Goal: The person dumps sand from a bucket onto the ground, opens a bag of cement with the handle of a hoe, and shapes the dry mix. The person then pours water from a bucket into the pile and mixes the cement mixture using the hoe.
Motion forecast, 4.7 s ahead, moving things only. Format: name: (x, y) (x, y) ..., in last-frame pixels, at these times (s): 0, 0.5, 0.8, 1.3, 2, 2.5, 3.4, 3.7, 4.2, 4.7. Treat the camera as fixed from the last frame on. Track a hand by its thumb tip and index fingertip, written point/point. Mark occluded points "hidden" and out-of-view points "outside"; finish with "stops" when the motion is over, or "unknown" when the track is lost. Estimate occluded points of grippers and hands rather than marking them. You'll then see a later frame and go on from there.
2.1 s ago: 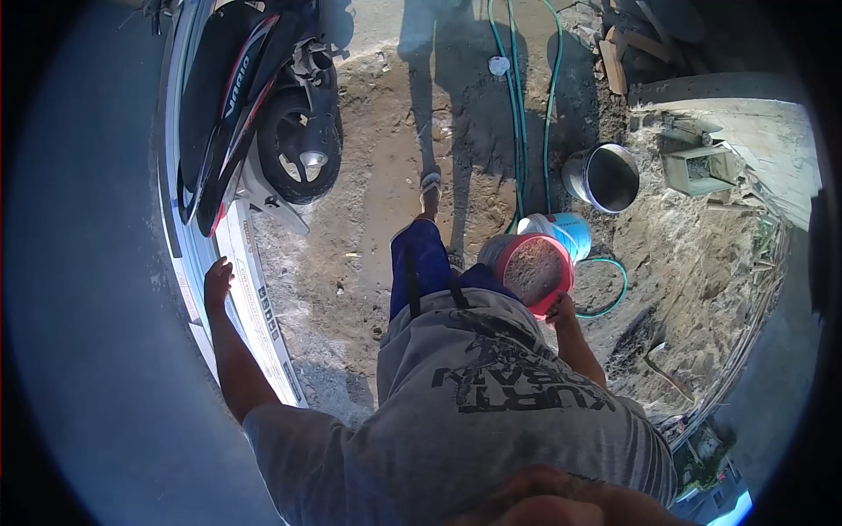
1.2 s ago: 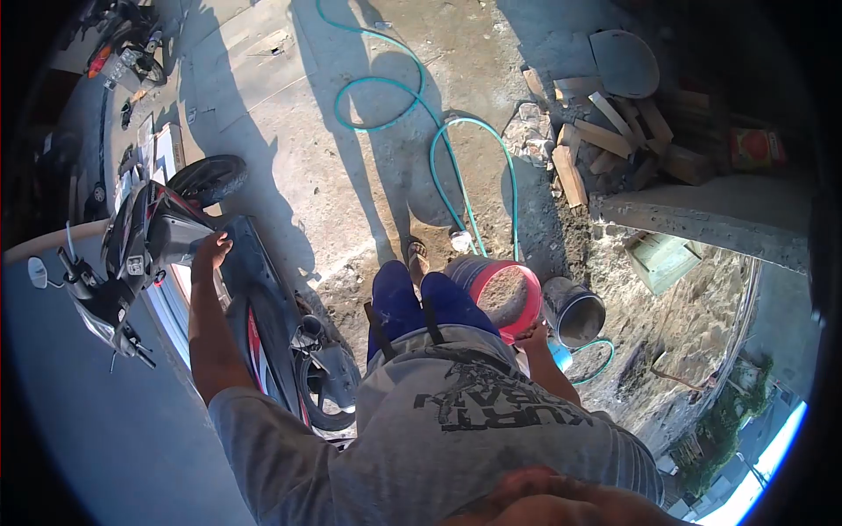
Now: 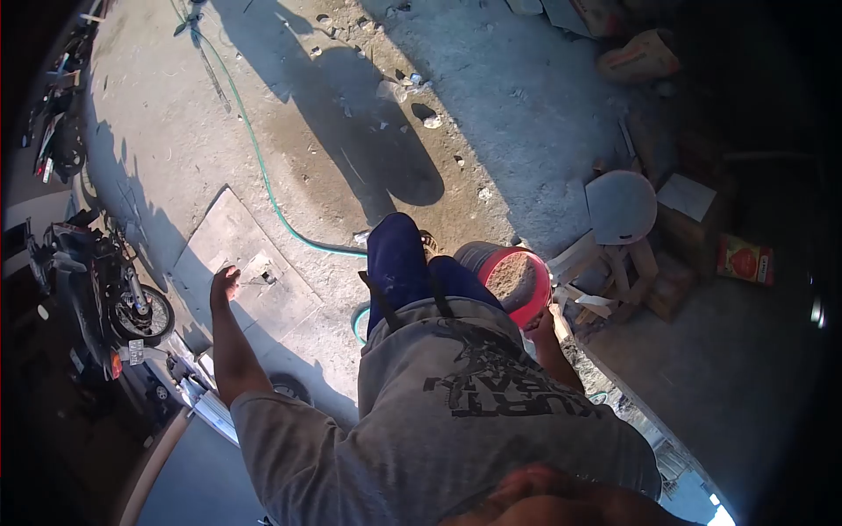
blue bucket with red rim: (508, 283) (512, 105) outside outside outside outside outside outside outside outside
left hand: (239, 269)/(234, 265) (232, 55)/(231, 55) outside outside outside outside outside outside outside outside
right hand: (537, 307)/(542, 316) (541, 132)/(546, 137) (521, 11)/(519, 12) outside outside outside outside outside outside outside

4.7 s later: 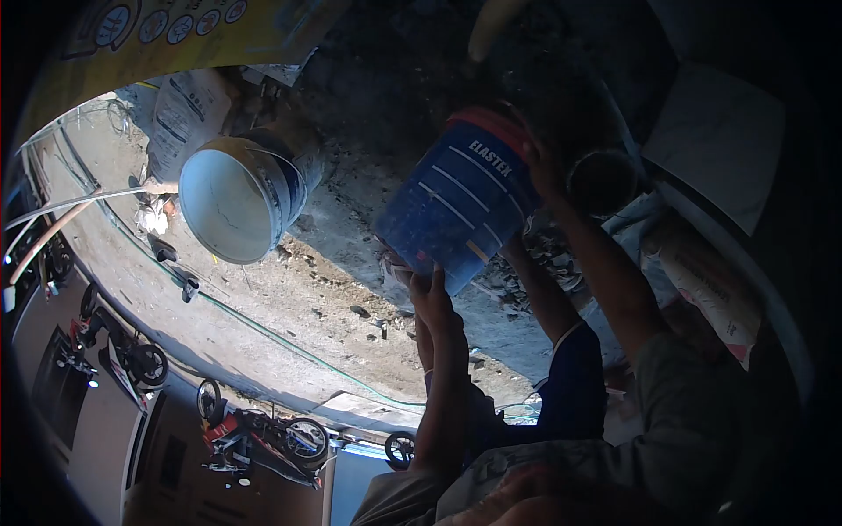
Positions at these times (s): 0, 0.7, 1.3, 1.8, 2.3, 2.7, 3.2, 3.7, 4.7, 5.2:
blue bucket with red rim: (460, 200) (477, 192) (518, 221) (539, 416) (576, 405) (573, 402) (594, 371) (581, 365) stops
left hand: (436, 265)/(430, 255) (382, 256)/(406, 235) (377, 412)/(407, 332) outside (363, 413)/(359, 405) (455, 432)/(447, 420) (463, 468)/(452, 459) (487, 451)/(477, 441) (449, 339)/(427, 330) (458, 334)/(436, 327)
right hand: (524, 143)/(527, 123) (528, 88)/(527, 89) (603, 122)/(599, 97) (662, 452)/(674, 414) (574, 449)/(595, 446) (583, 430)/(592, 426) (600, 389)/(596, 386) (562, 388)/(567, 381) (487, 96)/(496, 89) (548, 139)/(553, 138)

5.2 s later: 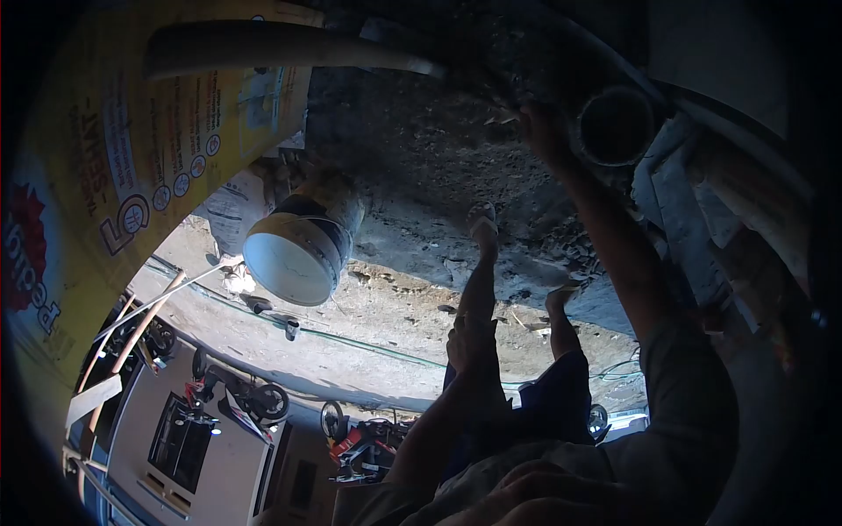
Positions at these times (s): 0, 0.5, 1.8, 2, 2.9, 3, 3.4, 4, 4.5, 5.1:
hoe with wooden handle: (349, 51) (349, 51) (401, 147) (380, 158) (366, 242) (406, 279) (515, 321) (489, 337) (489, 407) (465, 159)
small black pail: (616, 126) (616, 126) (652, 78) (640, 39) (627, 11) stops
dark crumpled scrap: (500, 95) (625, 315) hidden hidden hidden hidden hidden hidden hidden hidden
left hand: (493, 325)/(473, 322) (379, 174)/(315, 151) (289, 295)/(259, 301) (277, 293)/(264, 300) (400, 397)/(381, 386) (450, 447)/(427, 433) (472, 343)/(501, 308) (558, 362)/(545, 361) (543, 425)/(534, 417) (444, 351)/(439, 338)
right hand: (519, 117)/(523, 113) (633, 362)/(638, 364) (700, 65)/(697, 60) (693, 59)/(690, 54) (383, 334)/(392, 304) (355, 377)/(382, 340) (528, 440)/(546, 409) (587, 416)/(594, 402) (577, 449)/(605, 431) (582, 245)/(584, 241)

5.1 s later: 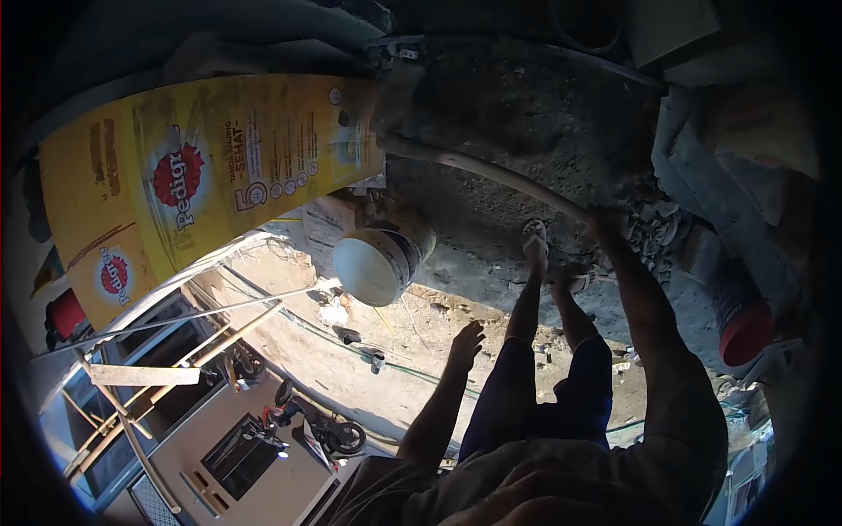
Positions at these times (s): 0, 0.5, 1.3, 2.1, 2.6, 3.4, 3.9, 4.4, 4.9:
hoe with wooden handle: (480, 167) (481, 156) (616, 316) (643, 306) (669, 365) (659, 275) (582, 263) (599, 320) (664, 271)
left hand: (475, 324)/(477, 321) (474, 323)/(477, 318) (633, 326)/(628, 322) (500, 352)/(492, 343) (664, 345)/(658, 346) (659, 214)/(651, 229) (564, 283)/(562, 251) (596, 257)/(602, 275) (675, 181)/(679, 207)
right hand: (588, 220)/(590, 215) (557, 202)/(556, 193) (636, 440)/(638, 438) (643, 391)/(646, 386) (633, 495)/(642, 480) unknown

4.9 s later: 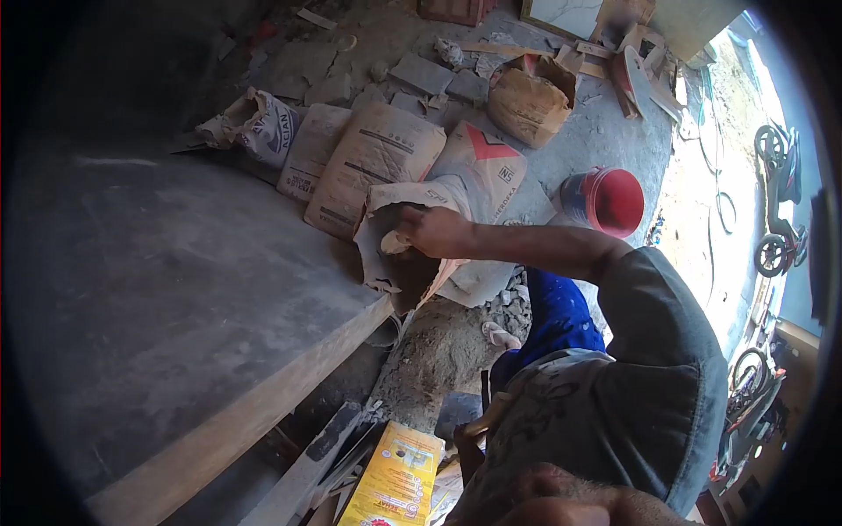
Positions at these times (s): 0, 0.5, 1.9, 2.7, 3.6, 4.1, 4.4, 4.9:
hoe with wooden handle: (476, 426) (463, 395) (495, 367) (478, 233) (472, 214) (435, 240) (406, 260) (368, 318)
small pale scoop: (396, 242) (560, 41) hidden hidden hidden hidden hidden hidden
left hand: (447, 413)/(456, 414) (436, 384)/(446, 387) (562, 411)/(563, 389) (506, 214)/(507, 218) (478, 195)/(486, 195) (419, 216)/(428, 210) (387, 234)/(395, 219) (343, 309)/(340, 283)
right hand: (413, 239)/(409, 230) (584, 31)/(581, 17) (652, 393)/(651, 385) (610, 208)/(607, 203) (602, 153)/(592, 142) (521, 116)/(489, 113) (423, 88)/(377, 97) (165, 195)/(167, 197)

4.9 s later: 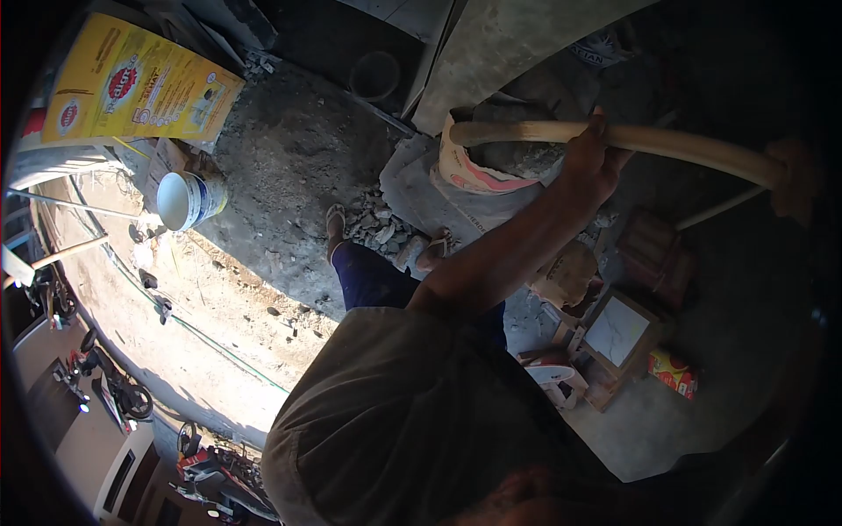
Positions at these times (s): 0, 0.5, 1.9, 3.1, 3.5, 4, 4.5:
hoe with wooden handle: (592, 134) (422, 77) (279, 172) (360, 230) (489, 215) (516, 214) (558, 215)
left hand: (594, 111)/(609, 119) (460, 37)/(501, 46) (292, 171)/(290, 171) (403, 278)/(407, 270) (518, 282)/(512, 279) (533, 232)/(528, 232) (561, 204)/(558, 211)

